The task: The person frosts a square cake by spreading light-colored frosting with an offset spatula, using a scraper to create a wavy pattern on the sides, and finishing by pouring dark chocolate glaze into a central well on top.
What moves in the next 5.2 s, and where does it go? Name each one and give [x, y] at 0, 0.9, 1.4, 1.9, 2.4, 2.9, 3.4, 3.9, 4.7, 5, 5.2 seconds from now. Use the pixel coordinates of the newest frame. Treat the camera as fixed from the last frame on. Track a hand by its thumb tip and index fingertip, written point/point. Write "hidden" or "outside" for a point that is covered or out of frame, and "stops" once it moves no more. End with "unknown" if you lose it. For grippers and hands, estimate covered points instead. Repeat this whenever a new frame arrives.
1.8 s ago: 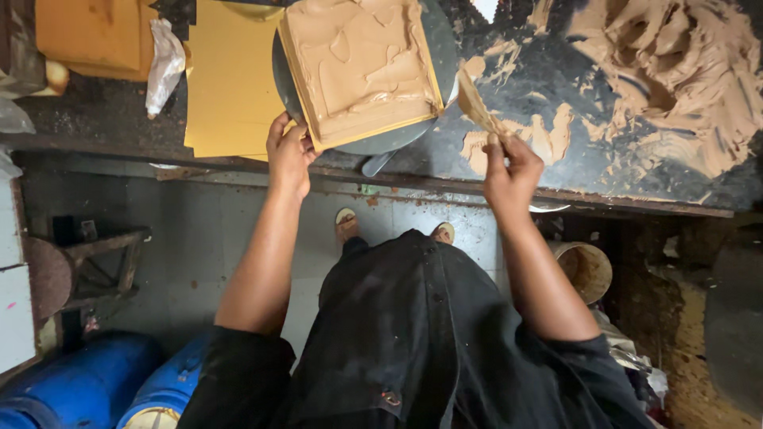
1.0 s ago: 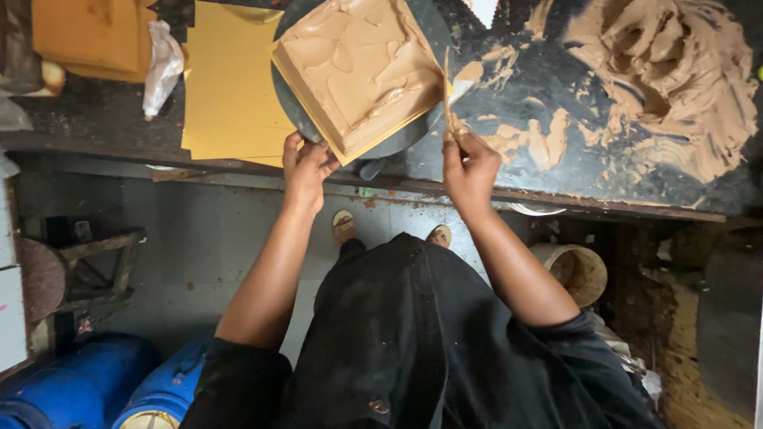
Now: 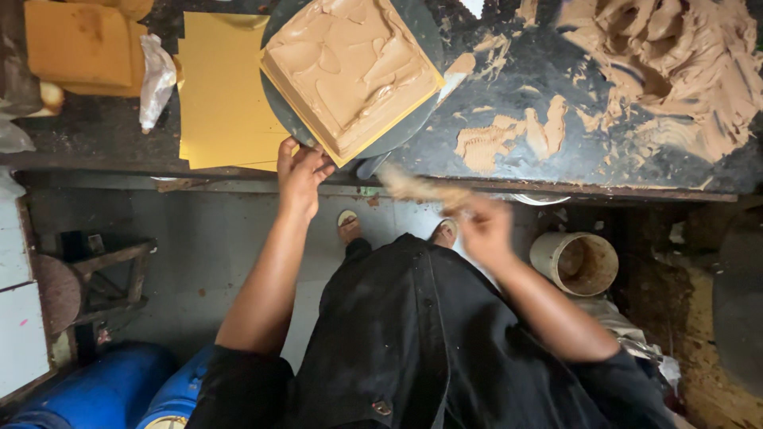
square frosted cake on gold board: [351, 69] [354, 46] [348, 44] [348, 44] [348, 44] [346, 35] [376, 35] [373, 32] stops
round dark cake turntable: [353, 72] [351, 55] [345, 52] [345, 52] [345, 52] [345, 42] [373, 42] [367, 42] stops
frosting-smeared triangular comb scraper: [417, 187] [590, 114] stops
left hand: [320, 146]/[306, 138] [326, 121]/[257, 72] [329, 123]/[261, 80] [327, 121]/[262, 82] [328, 118]/[258, 79] [332, 123]/[266, 92] [315, 117]/[265, 50] [337, 101]/[261, 37] [351, 102]/[276, 53] stops
right hand: [451, 208]/[444, 209] [455, 17]/[461, 17] [449, 20]/[448, 20] [443, 30]/[440, 29] [418, 98]/[412, 95] [508, 122]/[525, 99] [475, 89]/[481, 87] [482, 20]/[474, 17] [460, 7]/[461, 9] [453, 20]/[450, 20] [448, 30]/[445, 29]

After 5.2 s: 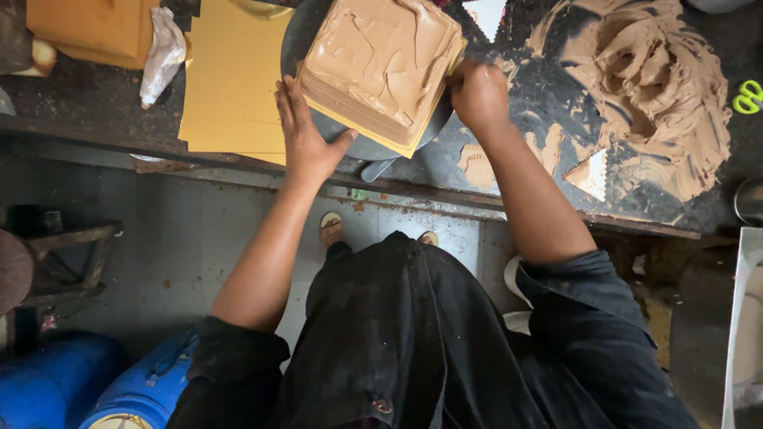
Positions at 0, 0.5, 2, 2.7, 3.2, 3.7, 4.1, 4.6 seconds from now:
square frosted cake on gold board: [381, 64] [381, 64] [358, 61] [352, 56] [349, 40] [360, 24] [345, 37] [345, 37]
round dark cake turntable: [370, 75] [370, 75] [356, 73] [351, 68] [351, 53] [361, 31] [342, 38] [342, 38]
left hand: [353, 132]/[285, 78] [348, 132]/[278, 81] [327, 125]/[250, 55] [329, 122]/[247, 61] [312, 118]/[243, 76] [311, 88]/outside [321, 87]/outside [325, 88]/[243, 7]
right hand: [458, 78]/[456, 78] [419, 141]/[414, 142] [458, 56]/[459, 59] [392, 130]/[392, 133] [532, 123]/[547, 100] [455, 49]/[464, 53] [447, 30]/[447, 30] [407, 72]/[407, 72]

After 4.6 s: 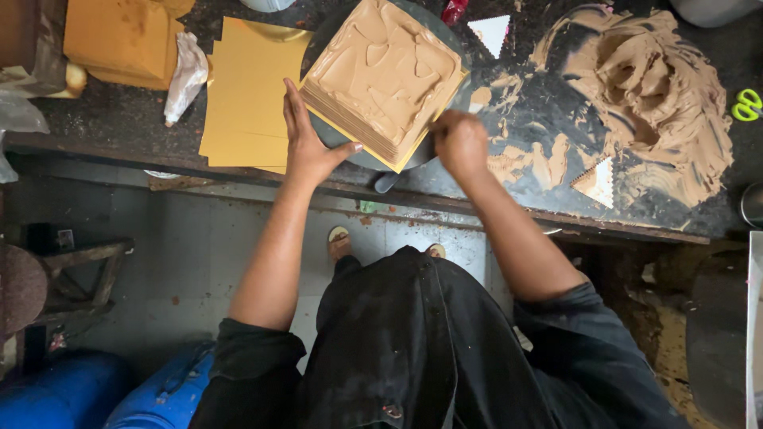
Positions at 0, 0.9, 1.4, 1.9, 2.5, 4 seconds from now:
long offset spatula with dark handle: [386, 182] [386, 182] [386, 182] [386, 182] [444, 135] [655, 170]
left hand: [360, 148]/[284, 81] outside unknown
right hand: [439, 127]/[439, 127] [528, 176]/[543, 156] [507, 187]/[538, 160] [554, 197]/[594, 180] [515, 193]/[512, 179] outside

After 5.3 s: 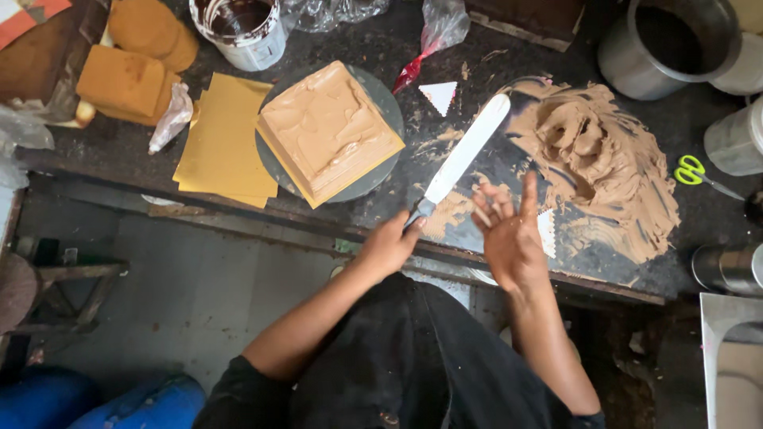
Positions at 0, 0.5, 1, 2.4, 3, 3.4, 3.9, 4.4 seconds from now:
square frosted cake on gold board: [329, 131] [329, 131] [329, 131] [329, 131] [326, 142] [306, 154] [322, 162] [322, 162]
round dark cake turntable: [330, 133] [330, 133] [330, 133] [330, 133] [328, 144] [304, 154] [323, 162] [323, 162]
long offset spatula with dark handle: [460, 161] [487, 197] [498, 179] [546, 248] [453, 175] [407, 208] [358, 172] [539, 287]
left hand: [427, 224]/[416, 225] [436, 244]/[434, 265] [439, 235]/[424, 228] [451, 279]/[428, 271] [307, 197]/[283, 183] [250, 212]/[276, 219] [311, 258]/[332, 257] [418, 291]/[410, 282]
right hand: [523, 226]/[525, 170] [484, 204]/[498, 168] [479, 247]/[469, 189] [609, 207]/[626, 194] [444, 234]/[455, 199] [392, 252]/[399, 229] [339, 212]/[336, 189] [581, 218]/[592, 215]

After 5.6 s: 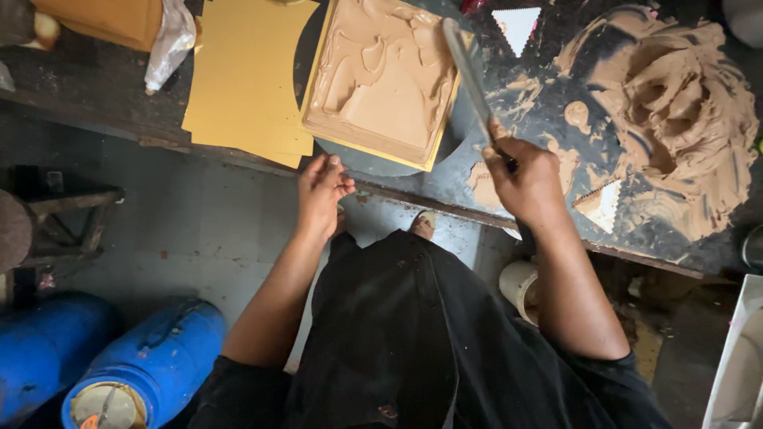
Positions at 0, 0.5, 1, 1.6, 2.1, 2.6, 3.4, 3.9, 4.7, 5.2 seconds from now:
square frosted cake on gold board: [384, 74] [367, 83] [367, 83] [369, 86] [366, 79] [369, 89] [369, 89] [381, 75] [362, 82] [362, 82]
round dark cake turntable: [385, 86] [368, 88] [368, 88] [369, 88] [370, 81] [367, 93] [367, 93] [374, 82] [362, 86] [362, 86]
long offset spatula with dark handle: [480, 105] [475, 99] [522, 132] [476, 79] [444, 82] [476, 89] [527, 108] [502, 150] [415, 88] [549, 142]
left hand: [335, 160]/[340, 163] [448, 206]/[457, 203] [457, 203]/[449, 205] [340, 168]/[343, 160] [343, 164]/[347, 158] [415, 219]/[426, 198] [450, 199]/[445, 189] [294, 131]/[333, 129] [403, 203]/[420, 191] [436, 210]/[425, 205]
right hand: [486, 150]/[492, 133] [478, 153]/[473, 153] [535, 173]/[543, 149] [487, 127]/[493, 108] [458, 130]/[460, 112] [465, 134]/[458, 130] [475, 177]/[512, 131] [510, 216]/[516, 204] [425, 135]/[416, 132] [589, 180]/[602, 163]

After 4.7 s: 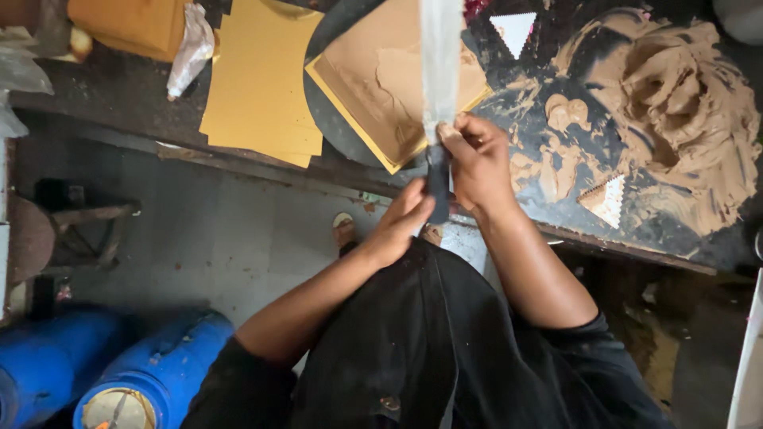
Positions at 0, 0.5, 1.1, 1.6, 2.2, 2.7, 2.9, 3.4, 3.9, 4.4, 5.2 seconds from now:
long offset spatula with dark handle: [440, 89] [567, 138] [508, 76] [466, 81] [455, 87] [570, 175] [505, 112] [525, 111] [483, 111] [450, 85] [549, 100]
left hand: [426, 199]/[440, 191] [459, 205]/[447, 202] [366, 172]/[362, 159] [353, 160]/[339, 143] [409, 208]/[416, 199] [456, 216]/[440, 209] [435, 187]/[423, 192] [308, 115]/[305, 108] [335, 143]/[349, 148] [422, 193]/[433, 190] [479, 189]/[467, 195]
right hand: [448, 133]/[440, 131] [600, 186]/[612, 169] [511, 133]/[524, 116] [480, 137]/[487, 121] [455, 149]/[441, 137] [650, 178]/[667, 166] [547, 182]/[562, 160] [522, 179]/[534, 170] [501, 173]/[504, 158] [447, 138]/[438, 129] [496, 171]/[515, 136]

